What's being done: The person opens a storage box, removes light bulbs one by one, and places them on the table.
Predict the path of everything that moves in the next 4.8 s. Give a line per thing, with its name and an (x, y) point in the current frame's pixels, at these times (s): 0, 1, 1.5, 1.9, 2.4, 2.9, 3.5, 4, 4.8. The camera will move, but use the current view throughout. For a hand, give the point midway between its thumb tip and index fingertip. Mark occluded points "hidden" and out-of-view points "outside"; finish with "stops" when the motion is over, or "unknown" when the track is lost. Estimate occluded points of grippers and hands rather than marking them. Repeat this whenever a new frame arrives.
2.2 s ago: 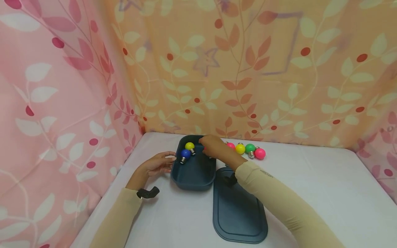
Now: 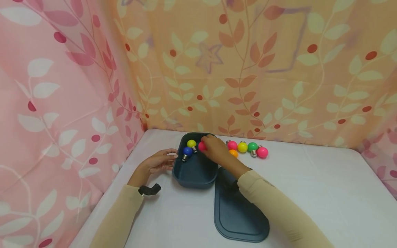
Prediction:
pink light bulb: (202, 147) (215, 148) (226, 149) (232, 150) (240, 150) (244, 151) (245, 154) stops
right hand: (201, 148) (214, 149) (226, 149) (233, 149) (240, 148) (245, 150) (246, 152) (244, 154) (243, 154)

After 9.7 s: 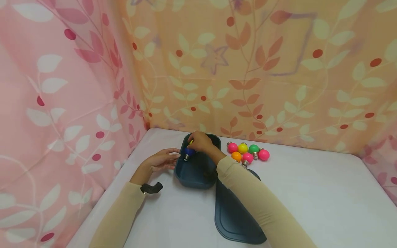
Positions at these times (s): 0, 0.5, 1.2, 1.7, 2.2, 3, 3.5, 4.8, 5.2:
blue light bulb: (189, 152) (188, 151) (187, 146) (197, 141) (209, 145) (230, 154) (245, 158) (261, 158) (261, 159)
right hand: (186, 145) (187, 150) (186, 146) (196, 140) (208, 144) (230, 153) (245, 158) (262, 157) (262, 158)

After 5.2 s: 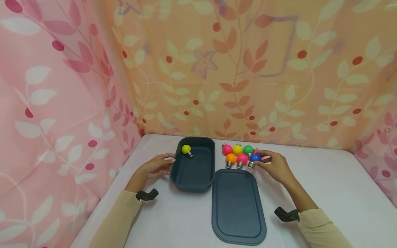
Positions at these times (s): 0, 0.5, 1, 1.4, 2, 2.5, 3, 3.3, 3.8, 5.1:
right hand: (256, 158) (257, 160) (256, 162) (256, 162) (256, 162) (256, 162) (258, 160) (257, 159) (250, 159) (226, 171)

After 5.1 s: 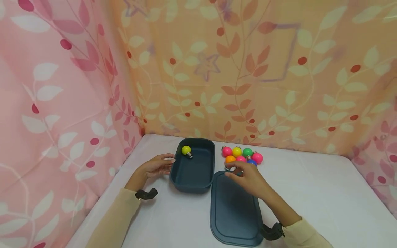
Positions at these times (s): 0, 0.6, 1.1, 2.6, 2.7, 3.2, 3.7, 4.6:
right hand: (225, 172) (205, 168) (192, 161) (185, 151) (185, 151) (183, 152) (183, 151) (185, 155)

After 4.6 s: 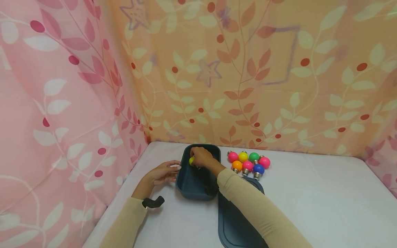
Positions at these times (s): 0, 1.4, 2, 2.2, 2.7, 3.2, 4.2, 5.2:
yellow light bulb: (192, 161) (205, 155) (223, 159) (228, 162) (242, 166) (255, 169) (273, 167) (272, 170)
right hand: (191, 161) (202, 154) (221, 158) (226, 160) (241, 166) (255, 168) (274, 166) (274, 168)

